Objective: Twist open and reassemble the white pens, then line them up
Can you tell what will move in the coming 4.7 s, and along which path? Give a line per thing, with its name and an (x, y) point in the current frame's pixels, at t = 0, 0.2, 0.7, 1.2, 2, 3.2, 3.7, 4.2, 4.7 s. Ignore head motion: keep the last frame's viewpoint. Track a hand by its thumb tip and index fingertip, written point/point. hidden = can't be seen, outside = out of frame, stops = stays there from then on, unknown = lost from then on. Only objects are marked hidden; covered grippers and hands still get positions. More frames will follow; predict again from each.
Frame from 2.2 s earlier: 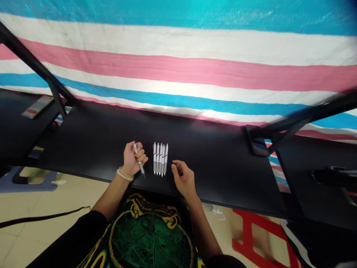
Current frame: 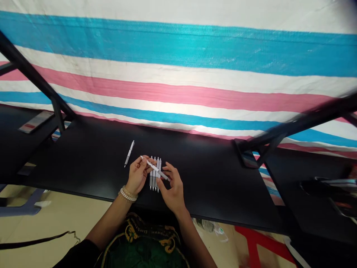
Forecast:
white pen with grey grip: (156, 169) (155, 170) (155, 169) (148, 163) (157, 170) (154, 169) (139, 171) (118, 155) (127, 150)
white pen with grey grip: (159, 173) (159, 173) (159, 173) (159, 173) (159, 173) (159, 173) (159, 173) (159, 173) (166, 172)
left hand: (145, 158)/(148, 158) (145, 159)/(147, 158) (146, 160)/(148, 159) (139, 155)/(140, 155) (145, 160)/(147, 159) (143, 159)/(145, 159) (134, 154)/(137, 160) (120, 138)/(121, 142) (129, 152)/(126, 148)
right hand: (162, 177)/(161, 168) (162, 177)/(161, 169) (161, 178)/(161, 169) (172, 175)/(168, 170) (164, 178)/(167, 168) (162, 178)/(160, 173) (155, 185)/(155, 178) (160, 185)/(158, 181) (163, 185)/(161, 183)

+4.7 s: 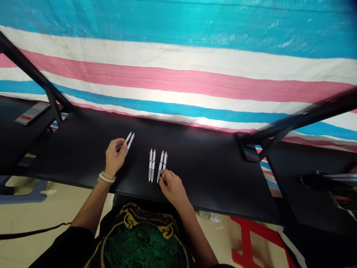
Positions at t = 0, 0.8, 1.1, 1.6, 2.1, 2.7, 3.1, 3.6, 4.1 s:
white pen with grey grip: (165, 165) (157, 166) (157, 164) (157, 162) (148, 156) (156, 161) (155, 162) (154, 162) (151, 165)
left hand: (127, 144)/(124, 140) (149, 155)/(151, 154) (148, 154)/(150, 153) (148, 153)/(149, 152) (140, 149)/(141, 149) (148, 153)/(149, 153) (147, 153)/(149, 154) (148, 154)/(149, 154) (145, 151)/(147, 152)
right hand: (162, 177)/(160, 175) (166, 175)/(161, 171) (165, 172)/(162, 167) (164, 170)/(161, 166) (169, 169)/(164, 163) (163, 170)/(163, 159) (163, 169)/(166, 160) (164, 170)/(166, 163) (157, 175)/(156, 169)

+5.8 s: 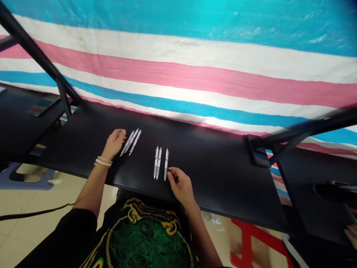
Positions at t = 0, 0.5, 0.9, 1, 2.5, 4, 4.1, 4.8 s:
white pen with grey grip: (166, 164) (168, 163) (170, 163) (171, 163) (160, 165) (159, 162) (159, 162) (152, 155)
left hand: (126, 132)/(125, 132) (131, 143)/(130, 140) (131, 143)/(129, 141) (130, 143)/(129, 141) (153, 156)/(154, 156) (151, 153)/(153, 154) (151, 153)/(153, 154) (143, 148)/(144, 148)

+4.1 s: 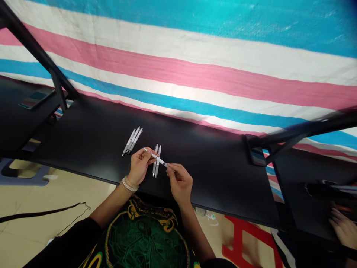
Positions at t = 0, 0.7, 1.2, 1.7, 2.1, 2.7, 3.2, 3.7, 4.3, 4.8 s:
white pen with grey grip: (160, 160) (152, 153) (159, 158) (160, 160) (159, 158) (157, 158) (158, 158) (134, 160) (117, 139) (129, 140)
left hand: (151, 151)/(153, 152) (143, 145)/(144, 146) (151, 150)/(152, 151) (152, 150)/(153, 151) (150, 149)/(151, 150) (149, 147)/(151, 148) (150, 147)/(151, 148) (133, 142)/(132, 152) (115, 121)/(117, 124) (123, 134)/(123, 132)
right hand: (170, 169)/(167, 167) (175, 167)/(171, 163) (169, 167)/(167, 160) (170, 167)/(172, 161) (166, 167)/(171, 158) (166, 168)/(166, 161) (166, 168)/(165, 163) (161, 174)/(159, 170) (157, 172)/(155, 171) (161, 170)/(160, 172)

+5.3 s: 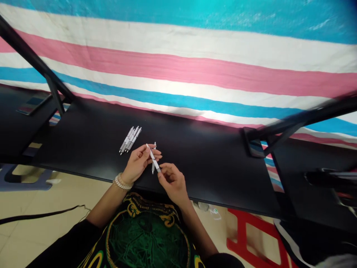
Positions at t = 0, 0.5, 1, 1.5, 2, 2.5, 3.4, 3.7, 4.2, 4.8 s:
white pen with grey grip: (155, 161) (157, 157) (157, 154) (158, 156) (151, 151) (158, 157) (158, 159) (156, 159) (123, 158) (125, 138)
left hand: (150, 148)/(156, 146) (149, 147)/(152, 147) (148, 145)/(150, 145) (149, 146)/(151, 146) (142, 143)/(144, 143) (148, 147)/(150, 147) (149, 148)/(152, 148) (149, 146)/(151, 147) (124, 139)/(121, 149) (128, 133)/(123, 128)
right hand: (160, 173)/(159, 167) (167, 167)/(162, 163) (167, 163)/(166, 157) (163, 163)/(165, 152) (171, 163)/(167, 159) (167, 163)/(168, 152) (167, 165)/(166, 160) (165, 166)/(160, 165) (165, 169)/(163, 165) (159, 166)/(156, 166)

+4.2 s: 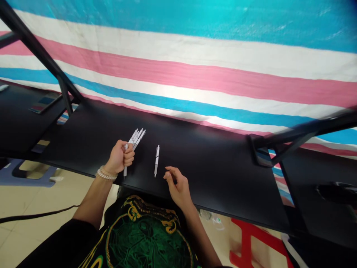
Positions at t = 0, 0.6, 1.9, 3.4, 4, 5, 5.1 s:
white pen with grey grip: (126, 159) (128, 139) (127, 142) stops
white pen with grey grip: (157, 161) (159, 158) (160, 159) (155, 154) (160, 158) stops
left hand: (128, 141)/(125, 151) (132, 135)/(127, 129) (152, 151)/(154, 149) (147, 145)/(149, 145) (152, 150)/(154, 149) stops
right hand: (168, 173)/(165, 168) (161, 169)/(158, 169) (169, 169)/(168, 165) (178, 168)/(174, 162) (170, 168)/(166, 159) stops

